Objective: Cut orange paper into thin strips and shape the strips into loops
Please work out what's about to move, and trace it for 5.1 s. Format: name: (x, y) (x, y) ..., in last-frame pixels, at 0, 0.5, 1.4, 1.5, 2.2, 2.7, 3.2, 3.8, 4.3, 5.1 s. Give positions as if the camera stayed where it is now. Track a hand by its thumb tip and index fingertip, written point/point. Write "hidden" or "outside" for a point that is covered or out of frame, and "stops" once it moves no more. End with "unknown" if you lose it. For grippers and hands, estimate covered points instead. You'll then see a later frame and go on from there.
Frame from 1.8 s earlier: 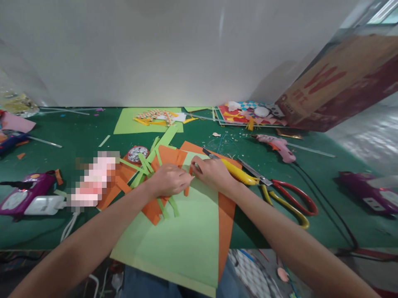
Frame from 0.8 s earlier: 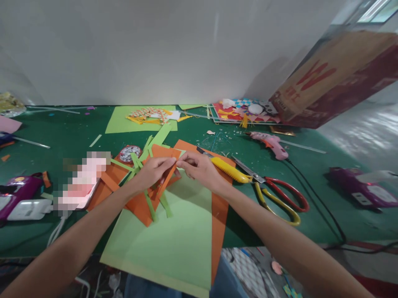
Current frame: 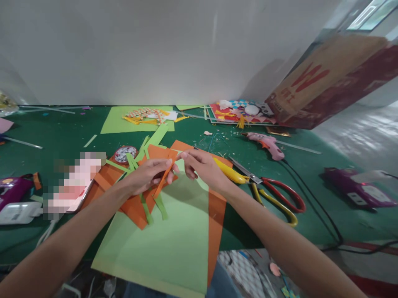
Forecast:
thin orange paper strip: (164, 180) (167, 182) (180, 161) (180, 161) (179, 157) (185, 155) stops
left hand: (173, 160)/(176, 174) (179, 166)/(177, 182) (177, 165)/(177, 178) (177, 164)/(177, 176) (174, 160)/(169, 177) (174, 159)/(173, 177) (175, 164)/(175, 176) (173, 164)/(170, 181) (174, 167)/(172, 181) (178, 166)/(172, 183)
right hand: (180, 154)/(178, 164) (176, 162)/(182, 168) (185, 150)/(192, 158) (186, 150)/(193, 157) (189, 145)/(190, 148) (179, 153)/(192, 163) (177, 157)/(193, 175) (179, 155)/(194, 172) (179, 155)/(194, 171) (176, 156)/(192, 175)

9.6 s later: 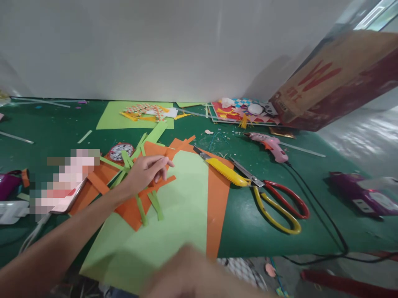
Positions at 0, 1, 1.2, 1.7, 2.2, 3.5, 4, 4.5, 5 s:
thin orange paper strip: (176, 151) (180, 162) (179, 164) (179, 164) (178, 164) (180, 162) (182, 162) (179, 164) (168, 167)
wide orange paper strip: (104, 190) (108, 205) (121, 221) stops
left hand: (168, 158)/(172, 170) (110, 167)/(108, 163) (122, 193)/(120, 178) (92, 168)/(66, 146) (91, 165)/(74, 153) unknown
right hand: outside/(139, 291) (169, 161)/(177, 172) (169, 163)/(176, 173) (169, 163)/(178, 173) (168, 163)/(178, 174) (171, 162)/(180, 174) (172, 162)/(180, 173) (168, 168)/(180, 178) (165, 183)/(174, 186)

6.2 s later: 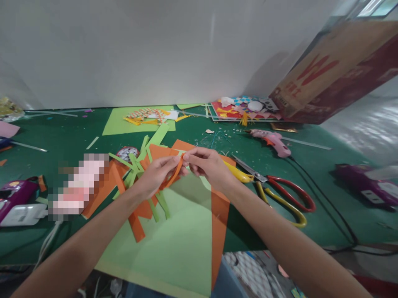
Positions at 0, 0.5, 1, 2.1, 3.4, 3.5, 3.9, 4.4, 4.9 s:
thin orange paper strip: (174, 175) (173, 176) (173, 176) (185, 158) (188, 156) (188, 156) (190, 154) (191, 156) (190, 158)
left hand: (181, 155)/(187, 169) (182, 157)/(184, 171) (184, 161)/(185, 175) (183, 162)/(184, 175) (183, 162)/(184, 174) (183, 162)/(185, 174) (182, 161)/(184, 175) (185, 162)/(183, 177) (188, 165)/(184, 179)
right hand: (181, 155)/(185, 161) (182, 157)/(184, 162) (183, 156)/(185, 162) (184, 150)/(196, 161) (182, 151)/(197, 163) (183, 150)/(198, 162) (180, 155)/(194, 165) (191, 145)/(201, 158) (190, 146)/(201, 158)

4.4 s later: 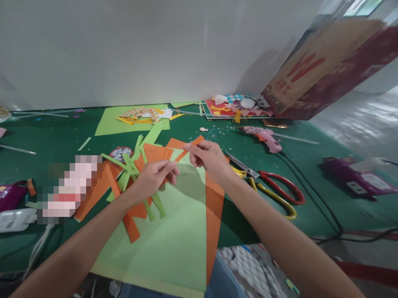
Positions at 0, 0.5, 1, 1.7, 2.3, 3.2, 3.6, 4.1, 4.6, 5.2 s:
thin orange paper strip: (183, 155) (182, 157) (179, 160) (179, 159) (182, 153) (177, 156) (173, 175) hidden hidden hidden
thin green paper strip: (147, 206) (147, 206) (147, 206) (147, 206) (147, 206) (147, 206) (147, 206) (147, 187) (146, 193) (146, 195)
left hand: (177, 161)/(177, 176) (180, 163)/(177, 178) (179, 165)/(175, 181) (180, 163)/(178, 178) (175, 160)/(174, 176) (147, 138)/(154, 152) (122, 131)/(130, 140) (115, 132)/(116, 142) (112, 131)/(113, 141) (142, 138)/(142, 156)
right hand: (183, 144)/(193, 156) (182, 145)/(193, 157) (174, 152)/(183, 163) (177, 148)/(188, 160) (193, 135)/(200, 148) (186, 143)/(196, 155) (180, 159)/(178, 156) (164, 175)/(161, 175) (146, 195)/(143, 181) (167, 158)/(162, 151)

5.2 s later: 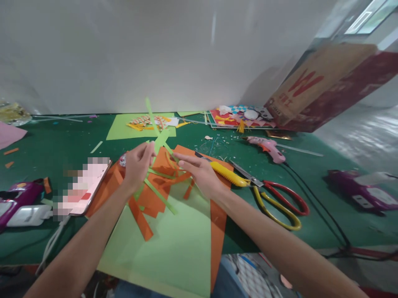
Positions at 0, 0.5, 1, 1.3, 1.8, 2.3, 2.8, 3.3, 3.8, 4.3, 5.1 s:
thin green paper strip: (158, 132) (166, 161) (170, 160) (156, 148) (160, 154) (166, 154) (170, 179) (170, 181) stops
left hand: (155, 143)/(154, 160) (165, 149)/(163, 159) (171, 153)/(167, 160) (156, 140)/(156, 146) (139, 132)/(140, 135) (142, 133)/(142, 137) (178, 162)/(174, 167) (181, 166)/(178, 170) (181, 166)/(177, 170) (182, 167)/(179, 172) (183, 170)/(180, 176)
right hand: (177, 162)/(172, 156) (173, 166)/(172, 169) (172, 170)/(175, 177) (173, 170)/(177, 179) (178, 166)/(179, 172) (187, 158)/(188, 163) (185, 160)/(177, 160) (182, 160)/(177, 157) (180, 164)/(179, 166) (180, 165)/(181, 166) (180, 167)/(177, 166)

